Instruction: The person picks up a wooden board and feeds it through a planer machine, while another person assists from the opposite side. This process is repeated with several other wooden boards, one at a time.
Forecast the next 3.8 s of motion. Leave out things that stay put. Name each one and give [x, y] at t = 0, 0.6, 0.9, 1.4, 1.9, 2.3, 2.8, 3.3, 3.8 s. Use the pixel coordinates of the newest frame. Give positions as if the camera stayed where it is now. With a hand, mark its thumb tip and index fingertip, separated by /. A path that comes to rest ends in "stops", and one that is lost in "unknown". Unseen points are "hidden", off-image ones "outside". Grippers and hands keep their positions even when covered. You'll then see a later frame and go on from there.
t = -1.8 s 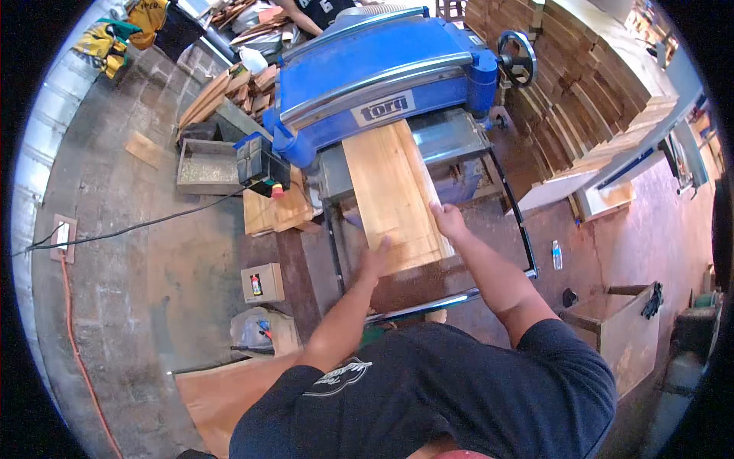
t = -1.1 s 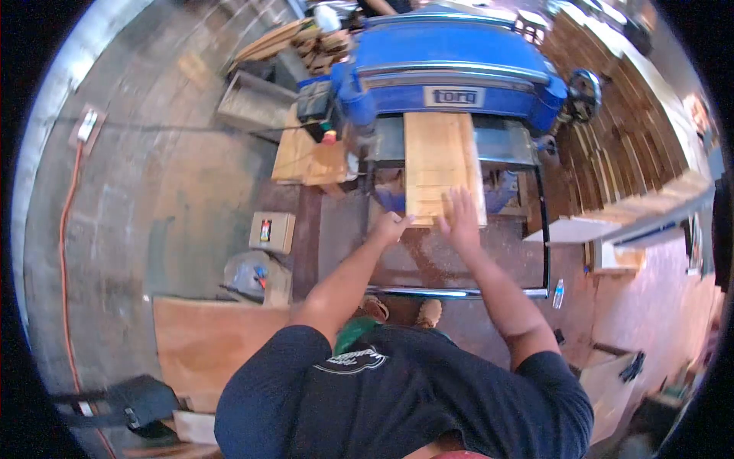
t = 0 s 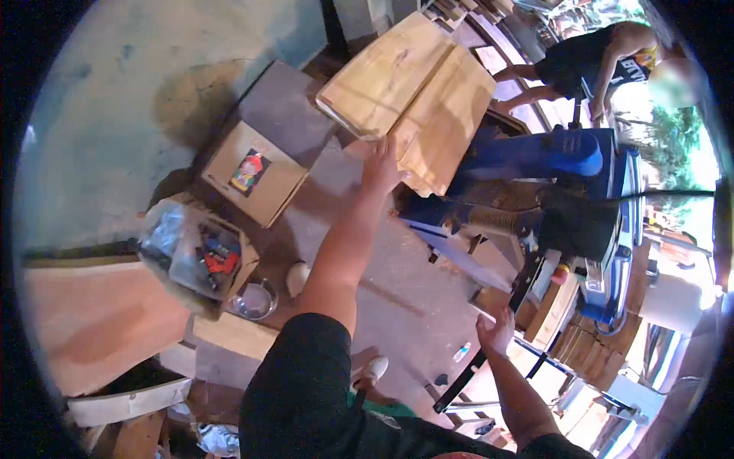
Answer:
light wooden board with striped grain: [447, 120] [435, 119] [436, 121] [421, 130] [388, 257] [375, 345] [457, 421] [510, 363] [538, 344]
left hand: [407, 171]/[395, 138] [398, 130]/[388, 101] [391, 124]/[376, 108] [379, 173]/[361, 157] [341, 319]/[330, 300] [330, 386]/[326, 378] [411, 451]/[418, 418] [507, 372]/[499, 361] [503, 372]/[488, 369]
right hand: [483, 318]/[492, 310] [482, 318]/[487, 311] [484, 317]/[487, 311] [484, 318]/[490, 313] [460, 327]/[477, 312] [408, 364]/[409, 351] [476, 444]/[488, 424] [515, 390]/[503, 389] [517, 390]/[533, 375]

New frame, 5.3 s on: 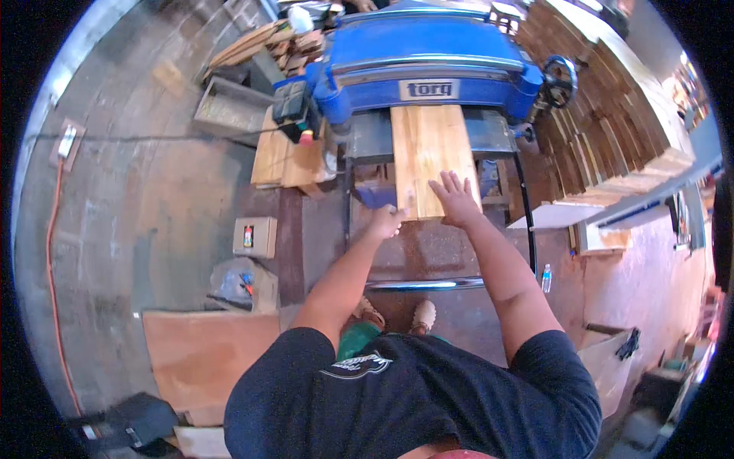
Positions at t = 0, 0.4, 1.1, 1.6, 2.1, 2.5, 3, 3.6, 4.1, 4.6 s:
light wooden board with striped grain: [435, 158] [430, 147] [424, 128] [424, 128] [424, 128] [424, 128] [424, 128] [424, 128] [424, 128] hidden
light wooden board with brown grain: [304, 158] [304, 158] [304, 158] [300, 149] [274, 189] [269, 209] [245, 252] [195, 296] [277, 259] [377, 203]
left hand: [405, 208]/[399, 216] [319, 288]/[316, 287] [300, 220]/[303, 225] [294, 179]/[292, 181] [271, 229]/[275, 228] [257, 251]/[264, 251] [230, 244]/[254, 239] [192, 259]/[210, 235] [267, 205]/[320, 175] [315, 178]/[347, 167]
right hand: [446, 219]/[433, 181] [431, 208]/[426, 170] [335, 202]/[337, 187] [334, 202]/[333, 191] [334, 202]/[335, 186] [294, 219]/[301, 229] [272, 284]/[286, 264] [343, 355]/[298, 326] [272, 370]/[209, 313] [420, 309]/[426, 241]

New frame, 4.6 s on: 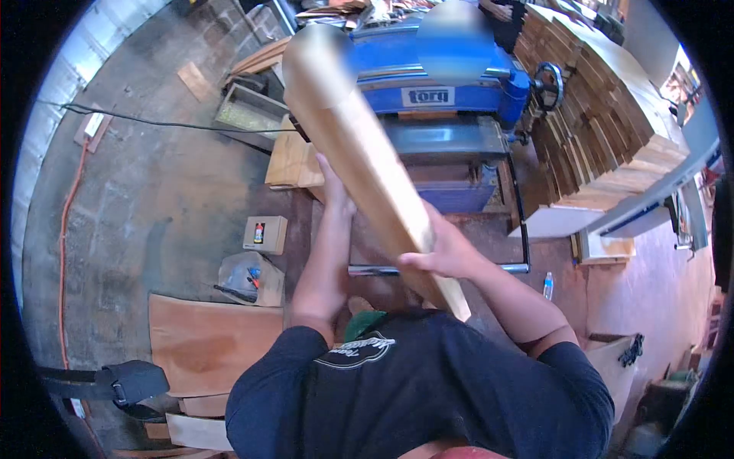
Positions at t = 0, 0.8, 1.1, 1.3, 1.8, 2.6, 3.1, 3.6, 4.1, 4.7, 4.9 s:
light wooden board with brown grain: [373, 178] [430, 203] [428, 185] [428, 176] [426, 162] [416, 137] stops
wooden board with a dark streak: [283, 158] [283, 158] [283, 158] [283, 158] [283, 158] [283, 158] [283, 158] [283, 158] [280, 162] [269, 206] [261, 213]
left hand: [323, 160]/[351, 154] [401, 247]/[397, 246] [405, 233]/[395, 238] [406, 215]/[396, 218] [405, 189]/[392, 191] [326, 258]/[319, 257] [304, 290]/[306, 295] [270, 184]/[273, 189] [271, 180]/[272, 183] [269, 244]/[275, 241] [262, 251]/[268, 247]
right hand: [403, 258]/[408, 200] [455, 213]/[447, 214] [458, 231]/[451, 234] [458, 214]/[454, 222] [454, 188]/[454, 199] [373, 227]/[372, 217] [333, 195]/[336, 188] [336, 195]/[335, 192] [336, 197]/[335, 192] [332, 199]/[333, 188] [298, 217]/[307, 216]

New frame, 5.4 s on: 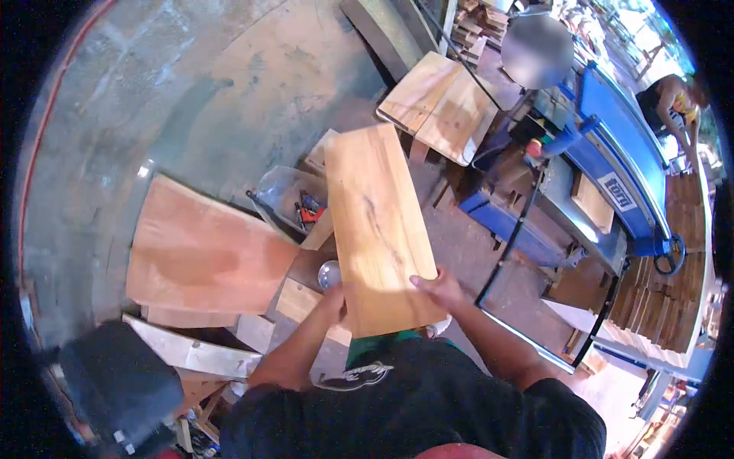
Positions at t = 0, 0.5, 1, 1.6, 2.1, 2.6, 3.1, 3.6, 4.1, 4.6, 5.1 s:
wooden board with a dark streak: [378, 229] [518, 280] [561, 304] [582, 270] [582, 260] [583, 250] [589, 239] stops
left hand: [356, 284]/[364, 276] [504, 242]/[499, 233] [541, 312]/[536, 310] [548, 300]/[532, 299] [556, 286]/[541, 287] [557, 268]/[544, 267] [513, 268]/[505, 260] [373, 236]/[368, 237] [394, 110]/[383, 106] [390, 111]/[377, 104] [395, 129]/[394, 132]
right hand: [413, 281]/[419, 270] [524, 358]/[531, 343] [558, 350]/[554, 347] [585, 312]/[576, 312] [586, 295]/[577, 298] [594, 284]/[585, 287] [561, 271]/[570, 262] [508, 214]/[518, 206] [512, 220]/[514, 216] stops

